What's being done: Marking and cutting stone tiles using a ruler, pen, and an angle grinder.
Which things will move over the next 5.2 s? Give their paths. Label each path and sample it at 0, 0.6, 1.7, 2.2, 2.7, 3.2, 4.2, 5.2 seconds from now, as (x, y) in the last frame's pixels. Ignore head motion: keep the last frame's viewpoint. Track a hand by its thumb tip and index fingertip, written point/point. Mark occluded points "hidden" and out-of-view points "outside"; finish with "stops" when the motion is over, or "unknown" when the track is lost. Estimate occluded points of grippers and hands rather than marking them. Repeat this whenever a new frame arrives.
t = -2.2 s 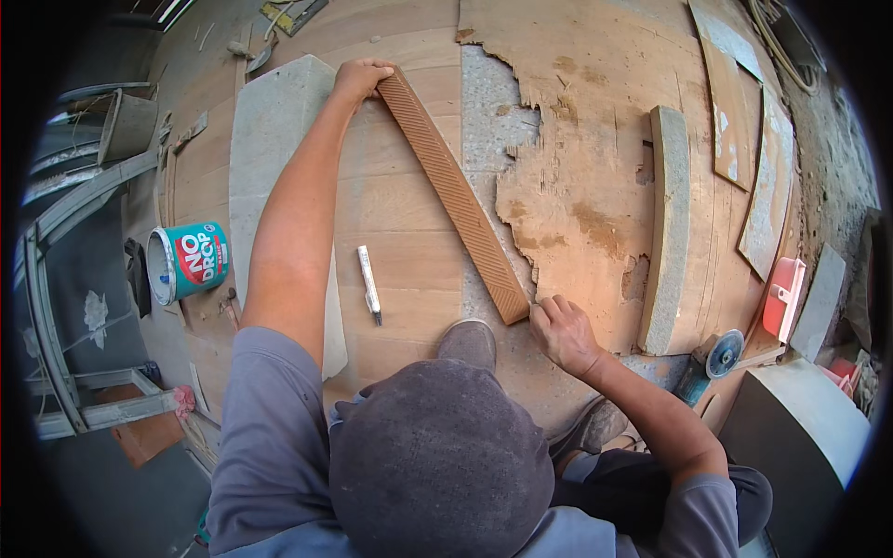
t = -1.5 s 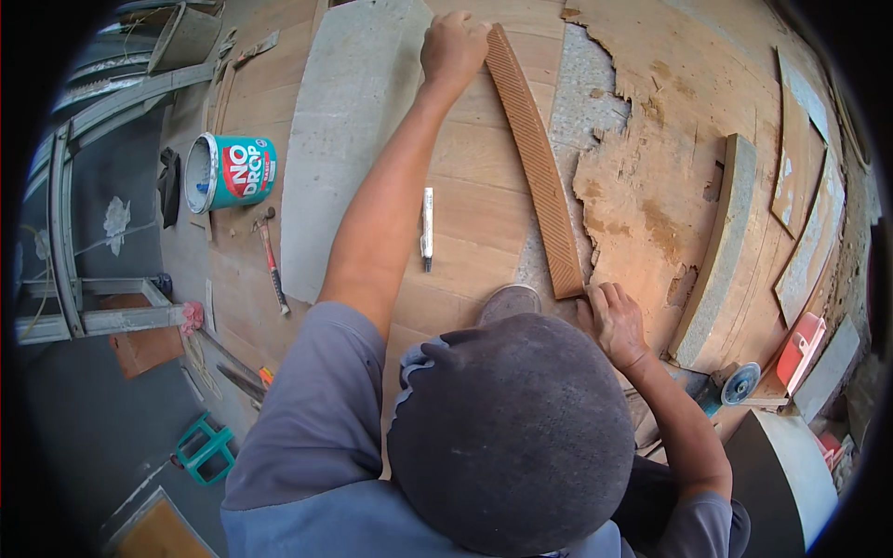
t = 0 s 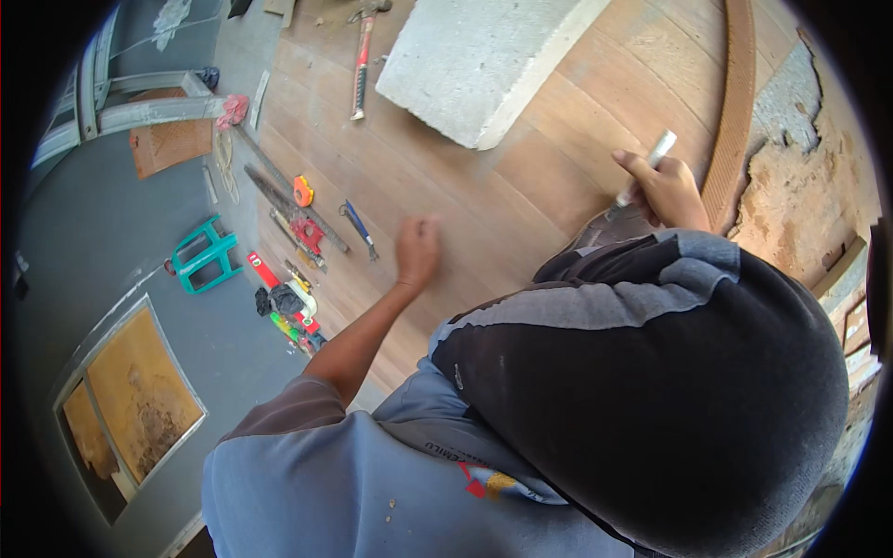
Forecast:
brown ribbed tile strip: (734, 105) (734, 105) (734, 105) (718, 101) (720, 129) (681, 127) stops
white marker: (645, 169) (506, 120) stops
blue pen: (359, 227) (359, 227) (750, 146) hidden (802, 238) (737, 311) (718, 288) (721, 285)
left hand: (434, 218)/(428, 224) (371, 214)/(369, 218) (714, 141)/(701, 143) (703, 133)/(720, 67) (718, 119)/(725, 59) outside outside outside
right hand: (620, 148)/(637, 187) (626, 175)/(629, 187) (708, 166)/(720, 140) (813, 88)/(804, 82) (813, 120)/(819, 107) (693, 278)/(702, 273) (675, 273)/(685, 258) (678, 272)/(686, 256)

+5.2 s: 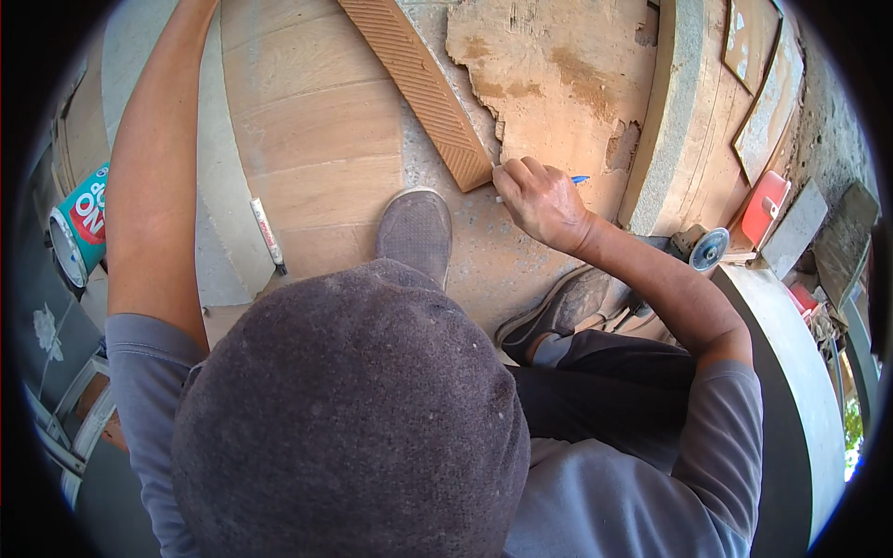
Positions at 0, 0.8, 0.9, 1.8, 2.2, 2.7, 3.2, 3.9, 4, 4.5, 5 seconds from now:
brown ribbed tile strip: (407, 63) (387, 35) (388, 37) (385, 36) (376, 17) (378, 14) (379, 15) (380, 17) (380, 19) (388, 25) (397, 32)
blue pen: (553, 179) (552, 183) (551, 184) (529, 133) outside outside outside outside outside outside (440, 8)
left hand: outside outside outside outside (413, 65)/outside (418, 79)/outside unknown
right hand: (509, 199)/(503, 179) (508, 203)/(503, 181) (508, 204)/(503, 182) (509, 127)/(518, 112) unknown

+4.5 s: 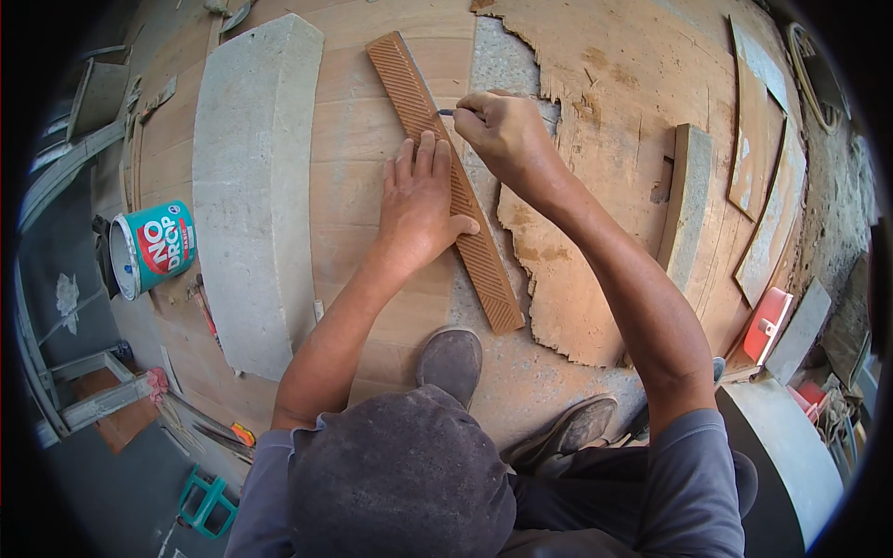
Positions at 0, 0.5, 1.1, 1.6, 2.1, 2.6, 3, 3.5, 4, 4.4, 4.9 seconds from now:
blue pen: (465, 113) (496, 180) (476, 113) (470, 121) (482, 154) (502, 199) (516, 233) (530, 277) (538, 308) (544, 327) (547, 334)
right hand: (461, 110)/(473, 122) (489, 181)/(499, 186) (471, 109)/(470, 118) (462, 116)/(468, 127) (473, 149)/(483, 162) (497, 195)/(505, 205) (510, 231)/(521, 239) (525, 274)/(535, 279) (532, 310)/(537, 301) (541, 324)/(548, 324) (546, 335)/(553, 334)

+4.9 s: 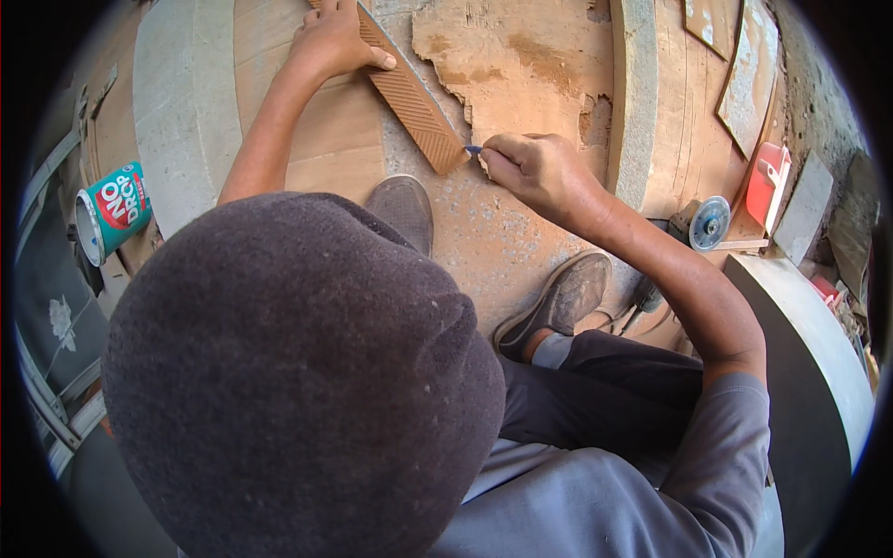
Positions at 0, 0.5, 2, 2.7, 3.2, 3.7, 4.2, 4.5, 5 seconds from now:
brown ribbed tile strip: (377, 42) (374, 39) (368, 40) (326, 58) (304, 54) (301, 57) (308, 50) stops
gray speckled tile strip: hidden hidden hidden (359, 29) (363, 36) (520, 21) (665, 97) (643, 82) (635, 79)
blue pen: (491, 153) (510, 176) (310, 166) stops
left hand: (385, 61)/(344, 7) (386, 59)/outside (315, 177)/(304, 175) (313, 59)/(326, 61) (291, 47)/(302, 50) (296, 39)/(284, 65) outside outside (618, 64)/(589, 53)
right hand: (492, 158)/(504, 162) (501, 174)/(516, 180) (367, 72)/(392, 47) (319, 86)/(357, 61) (362, 57)/(387, 37) (495, 36)/(538, 30) (649, 97)/(667, 113) (624, 88)/(647, 93) (621, 83)/(644, 90)

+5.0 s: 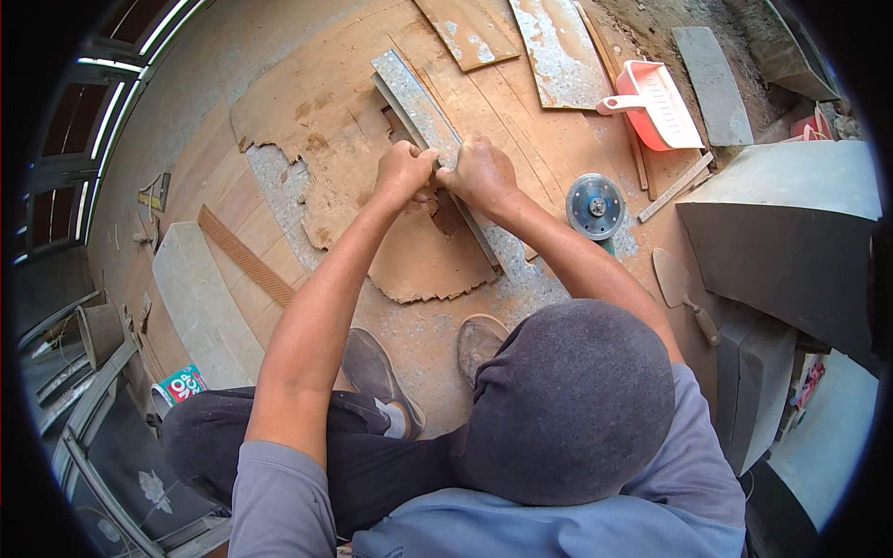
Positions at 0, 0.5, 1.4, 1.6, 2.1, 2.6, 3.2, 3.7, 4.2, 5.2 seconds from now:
teal angle grinder: (597, 226) (597, 226) (639, 215) (674, 200) (662, 179) (663, 193) (669, 203) (667, 204) (677, 198) (637, 191)
left hand: (437, 154)/(422, 161) (455, 176)/(423, 122) (621, 320)/(613, 304) (680, 301)/(673, 269) (673, 284)/(641, 222) (668, 282)/(645, 223) (672, 293)/(658, 237) (670, 293)/(658, 244) (680, 289)/(655, 235) (656, 267)/(641, 235)
right hand: (440, 169)/(470, 153) (623, 257)/(647, 265) (620, 243)/(626, 236) (666, 215)/(658, 205) (656, 175)/(655, 168) (716, 186)/(649, 151) (720, 202)/(654, 166) (718, 203)/(655, 170) (729, 191)/(659, 170) (680, 177)/(631, 173)

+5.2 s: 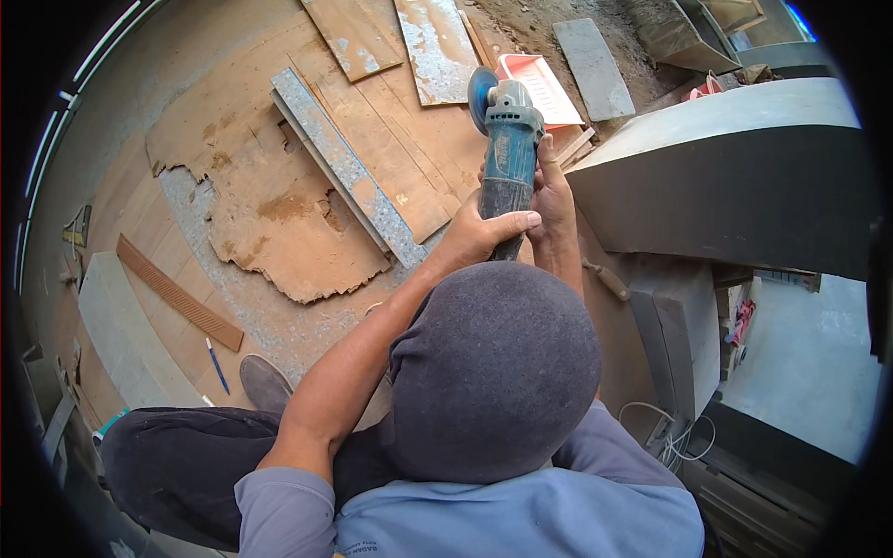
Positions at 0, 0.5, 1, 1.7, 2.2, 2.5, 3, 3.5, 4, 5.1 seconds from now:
gray speckled tile strip: (349, 165) (349, 165) (349, 165) (349, 165) (340, 160) (339, 158) (356, 144) (349, 143) (352, 155) (277, 201)
teal angle grinder: (509, 160) (533, 166) (529, 158) (543, 164) (534, 182) (523, 188) (529, 195) (526, 195) (519, 201) (508, 197)
left hand: (534, 216)/(519, 198) (548, 235)/(524, 197) (548, 231)/(505, 189) (478, 247)/(453, 212) (388, 249)/(408, 219) (391, 244)/(409, 218) (406, 226)/(411, 204) (404, 244)/(390, 229) (369, 155)/(326, 129) (295, 190)/(260, 184)
right hand: (550, 140)/(504, 147) (577, 149)/(518, 157) (577, 137)/(515, 152) (530, 174)/(527, 175) (524, 193)/(519, 197) (513, 204)/(514, 207) (518, 213)/(520, 211) (515, 217)/(517, 216) (508, 224)/(510, 221) (499, 220)/(502, 220)

